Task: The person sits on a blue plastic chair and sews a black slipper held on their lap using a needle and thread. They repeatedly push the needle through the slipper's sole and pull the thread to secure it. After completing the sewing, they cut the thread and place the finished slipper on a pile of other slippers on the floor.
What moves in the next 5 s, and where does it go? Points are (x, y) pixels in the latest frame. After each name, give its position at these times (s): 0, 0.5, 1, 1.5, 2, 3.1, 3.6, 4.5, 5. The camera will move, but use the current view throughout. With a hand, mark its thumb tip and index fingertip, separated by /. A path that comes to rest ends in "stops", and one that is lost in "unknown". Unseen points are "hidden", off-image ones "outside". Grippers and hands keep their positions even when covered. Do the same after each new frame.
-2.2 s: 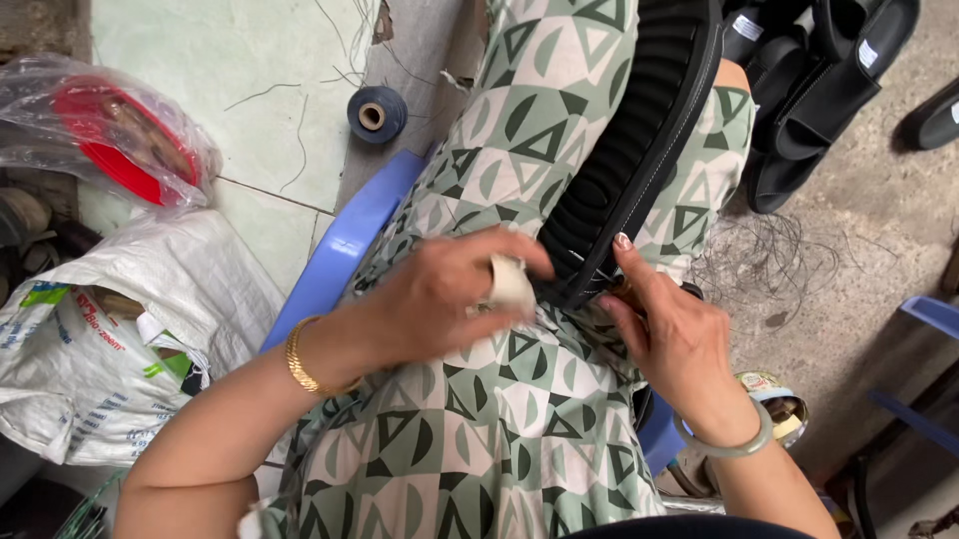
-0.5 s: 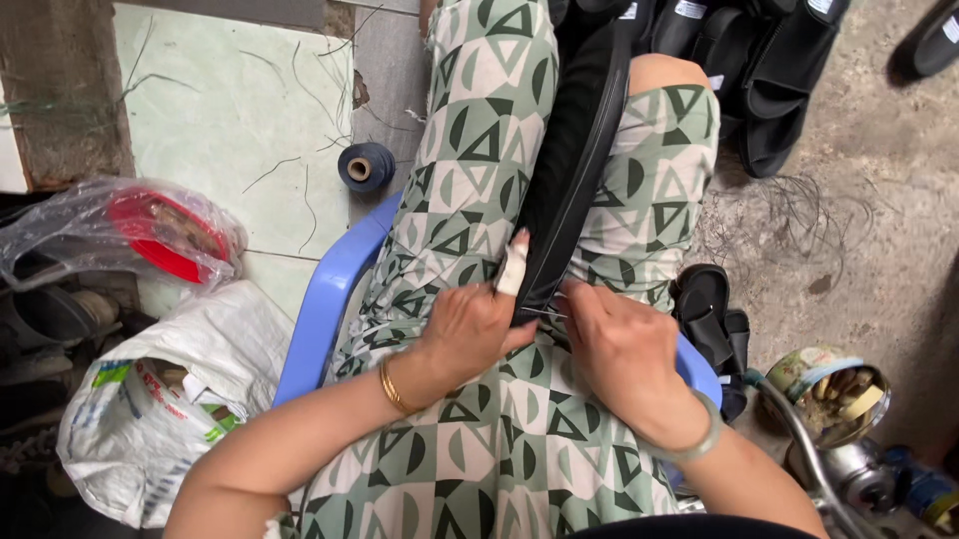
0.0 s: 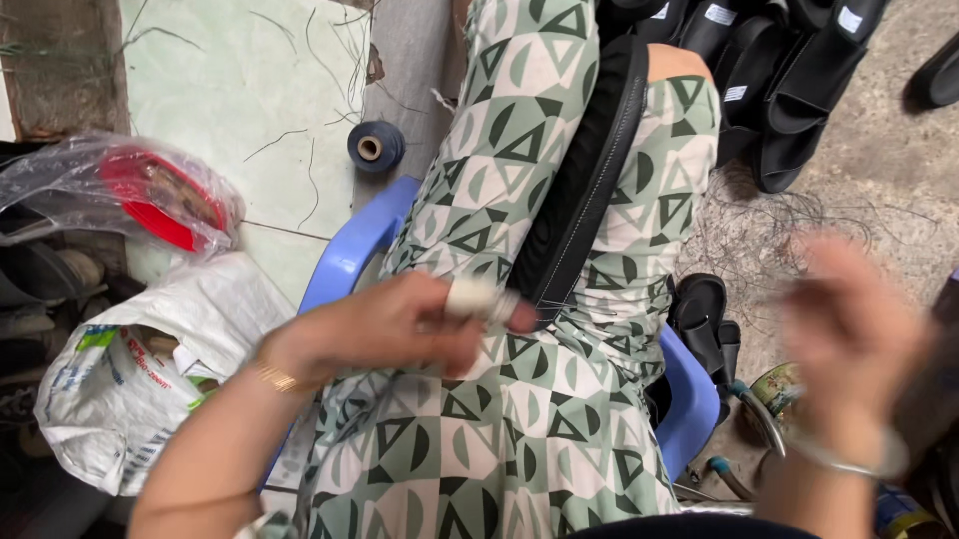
black slipper with white stitching: (584, 177) (589, 171) (592, 179) (601, 177) (604, 168) (605, 167) (598, 175) (586, 184) (586, 184)
wooden-handled sewing awl: (643, 321) (725, 333) (671, 328) (627, 323) hidden hidden (576, 301) (623, 327) hidden
strand of dark sewing thread: (577, 308) hidden hidden hidden hidden hidden (528, 279) (563, 309) (541, 292)
left hand: (481, 341)/(511, 329) outside (508, 294)/(523, 175) (535, 342)/(576, 209) (537, 337)/(580, 209) (538, 327)/(573, 207) (519, 299)/(513, 291) (509, 318)/(463, 328) (420, 203)/(442, 204)
right hand: (801, 302)/(809, 255) (678, 329)/(685, 355) (608, 339)/(578, 285) (654, 332)/(579, 289) (578, 309)/(584, 283) (572, 305)/(570, 263) (573, 309)/(570, 263) (591, 321)/(595, 303) unknown

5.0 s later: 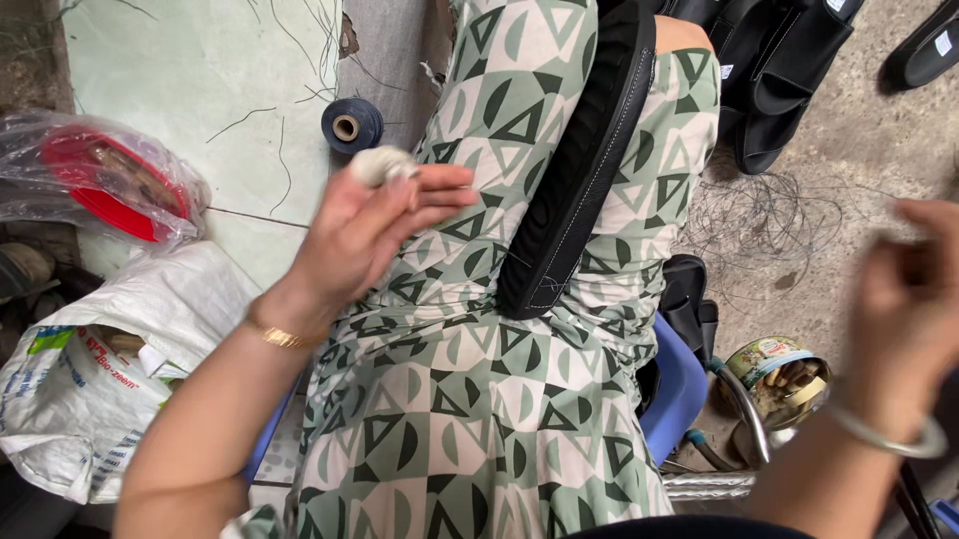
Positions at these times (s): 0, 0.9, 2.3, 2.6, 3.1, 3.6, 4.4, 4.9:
wooden-handled sewing awl: hidden hidden (621, 306) (582, 279) (597, 282) hidden hidden hidden
strand of dark sewing thread: (547, 281) hidden (536, 272) (534, 250) (551, 257) (572, 274) (545, 271) (562, 264)
left hand: (416, 186)/(439, 186) (404, 179)/(394, 113) (502, 282)/(495, 275) (519, 264)/(516, 250) (531, 278)/(525, 269) (556, 306)/(509, 290) (502, 316)/(439, 311) (521, 49)/(539, 42)

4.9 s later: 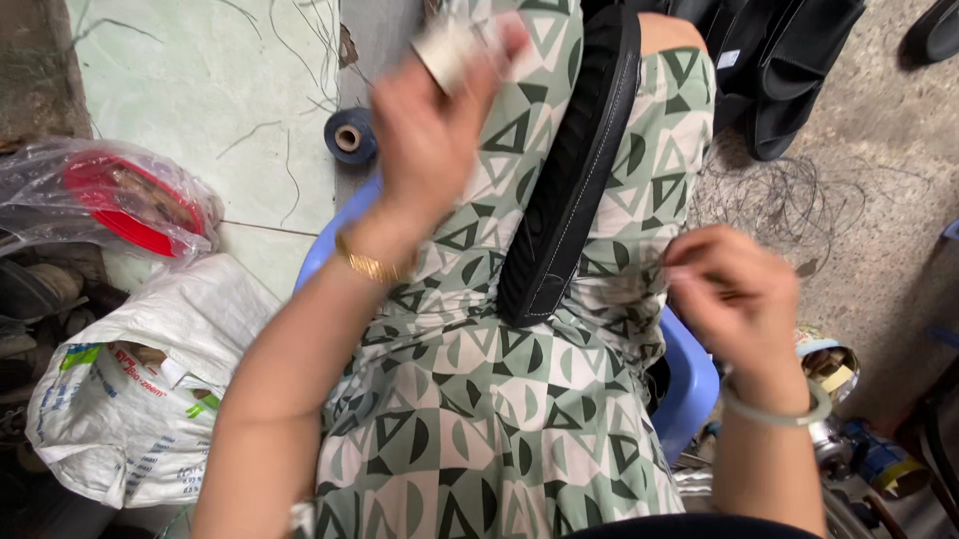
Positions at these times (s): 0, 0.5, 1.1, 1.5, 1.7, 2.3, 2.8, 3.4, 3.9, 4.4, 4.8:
black slipper with white stitching: (577, 165) (577, 165) (584, 162) (599, 150) (592, 156) (582, 169) stops
wooden-handled sewing awl: hidden (803, 263) (669, 265) (593, 266) (567, 266) (575, 281) (574, 287) (573, 294) (615, 310) (668, 330) hidden
strand of dark sewing thread: (547, 275) (534, 260) (523, 263) (524, 263) (524, 264) (524, 264) (566, 281) (541, 271) (547, 269) (539, 248) (534, 249)
left hand: (492, 71)/(511, 62) (277, 13)/(270, 45) (528, 323)/(562, 181) (533, 318)/(575, 185) (534, 312)/(571, 186) (512, 280)/(524, 237) (543, 321)/(500, 317) (502, 275)/(471, 286) (453, 222)/(475, 200) outside/(421, 26) (452, 202)/(460, 116)
right hand: (666, 285)/(664, 296) (757, 264)/(779, 237) (608, 313)/(577, 259) (580, 294)/(578, 259) (569, 293)/(582, 260) (580, 292)/(576, 242) (655, 363)/(652, 373) (586, 293)/(585, 292) (816, 251)/(839, 223) (703, 289)/(695, 325) (642, 312)/(627, 259)

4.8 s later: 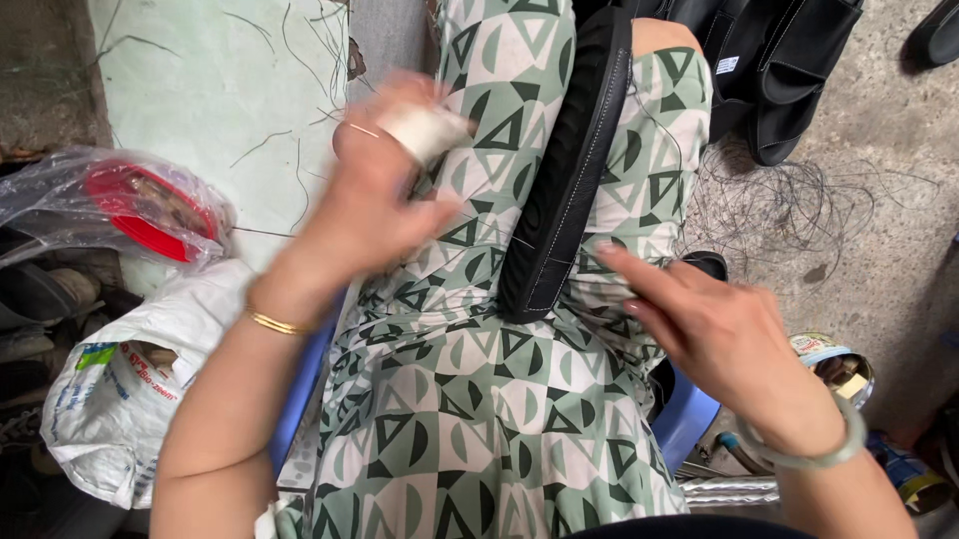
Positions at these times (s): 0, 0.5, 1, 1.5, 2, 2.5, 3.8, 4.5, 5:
wooden-handled sewing awl: hidden hidden hidden (572, 263) (598, 269) (628, 276) (785, 254) hidden hidden
strand of dark sewing thread: (527, 246) (522, 252) (523, 251) (525, 249) (584, 254) (564, 266) (525, 231) stops
left hand: (448, 201)/(454, 118) (526, 307)/(557, 155) (527, 301)/(570, 160) (513, 332)/(518, 319) (558, 290)/(525, 241) (507, 288)/(458, 303) (357, 117)/(340, 110) (529, 304)/(559, 151) (537, 298)/(569, 152)
right hand: (635, 306)/(618, 253) (610, 297)/(574, 249) (577, 283)/(583, 260) (579, 280)/(575, 228) (659, 290)/(640, 216) (590, 280)/(596, 264) (731, 253)/(749, 223) (609, 293)/(579, 236) (572, 267)/(577, 238)

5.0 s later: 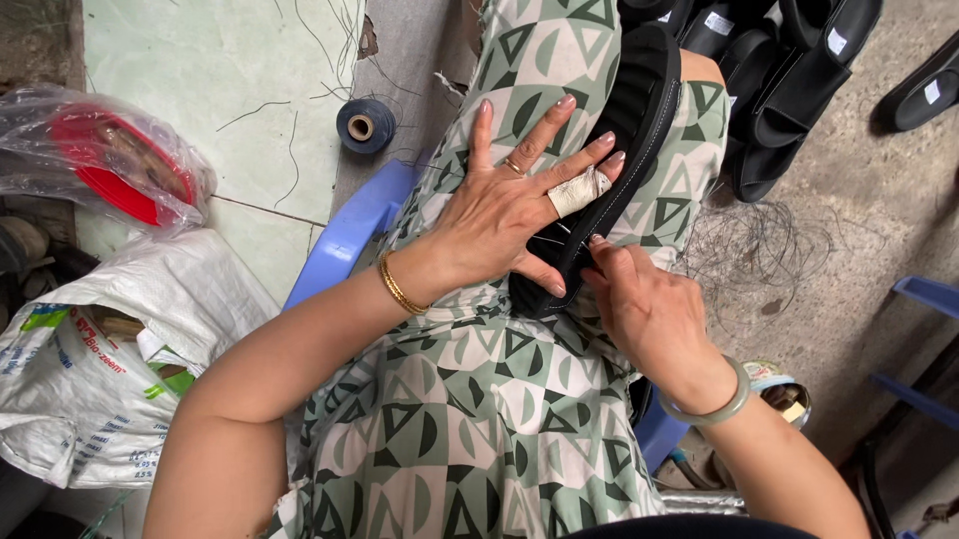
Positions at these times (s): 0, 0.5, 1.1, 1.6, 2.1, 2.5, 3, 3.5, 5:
black slipper with white stitching: (614, 168) (608, 179) (611, 177) (604, 178) (575, 219) (592, 214) (592, 214) (587, 220) (603, 211)
wooden-handled sewing awl: hidden (602, 262) (613, 274) (622, 285) (635, 310) (645, 329) (733, 312) hidden (624, 332)
strand of dark sewing thread: (564, 239) (572, 238) (591, 260) (596, 263) hidden hidden hidden (533, 284) (591, 301)
left hand: (554, 301)/(616, 164) (554, 283)/(571, 260) (570, 298)/(530, 270) (581, 315)/(563, 193) (545, 354)/(530, 247) (575, 101)/(571, 136) outside/(357, 9) (519, 336)/(578, 197) (562, 324)/(536, 251)
right hand: (594, 275)/(603, 248) (603, 278)/(611, 224) (703, 338)/(705, 321) (635, 282)/(621, 265) unknown

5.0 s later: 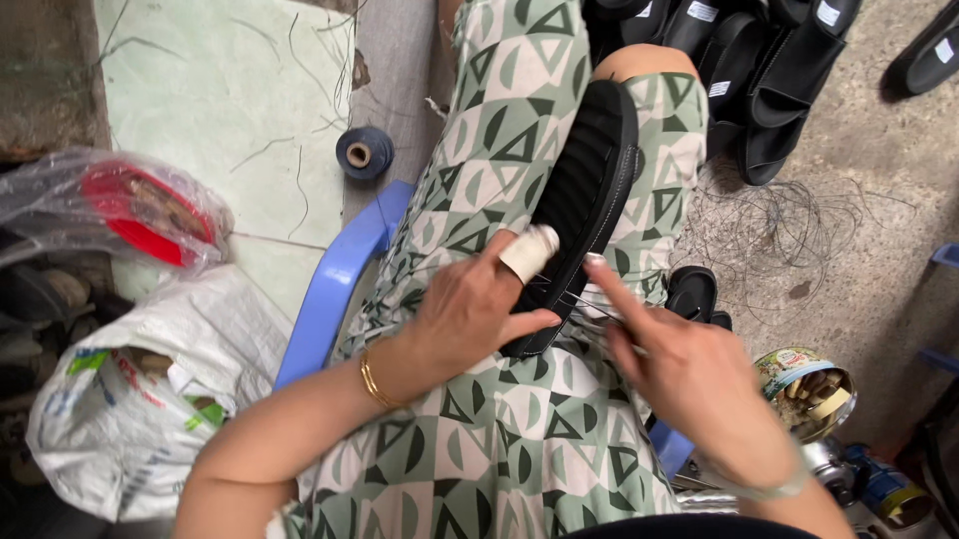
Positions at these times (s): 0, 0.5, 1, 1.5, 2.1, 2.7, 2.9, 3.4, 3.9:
black slipper with white stitching: (581, 213) (555, 230) (555, 213) (555, 213) (565, 218) (574, 211) (573, 220) (567, 221) (566, 218)
wooden-handled sewing awl: (614, 329) (629, 323) hidden hidden hidden hidden (595, 305) (585, 302) (636, 387)
strand of dark sewing thread: (577, 302) (564, 311) (543, 296) (552, 278) (520, 273) (522, 274) (522, 274) (524, 275) (571, 304)
left hand: (553, 329)/(517, 261) (509, 353)/(456, 359) (457, 203)/(487, 193) outside (523, 330)/(548, 198) (536, 329)/(578, 208) (526, 314)/(557, 222) (510, 285)/(506, 279) (547, 330)/(492, 326)
right hand: (615, 334)/(609, 267) (601, 320)/(602, 313) (798, 261)/(801, 239) (589, 291)/(621, 322) (611, 330)/(576, 282) (575, 313)/(581, 279) (587, 318)/(600, 283) (580, 311)/(573, 258) (649, 388)/(649, 390)

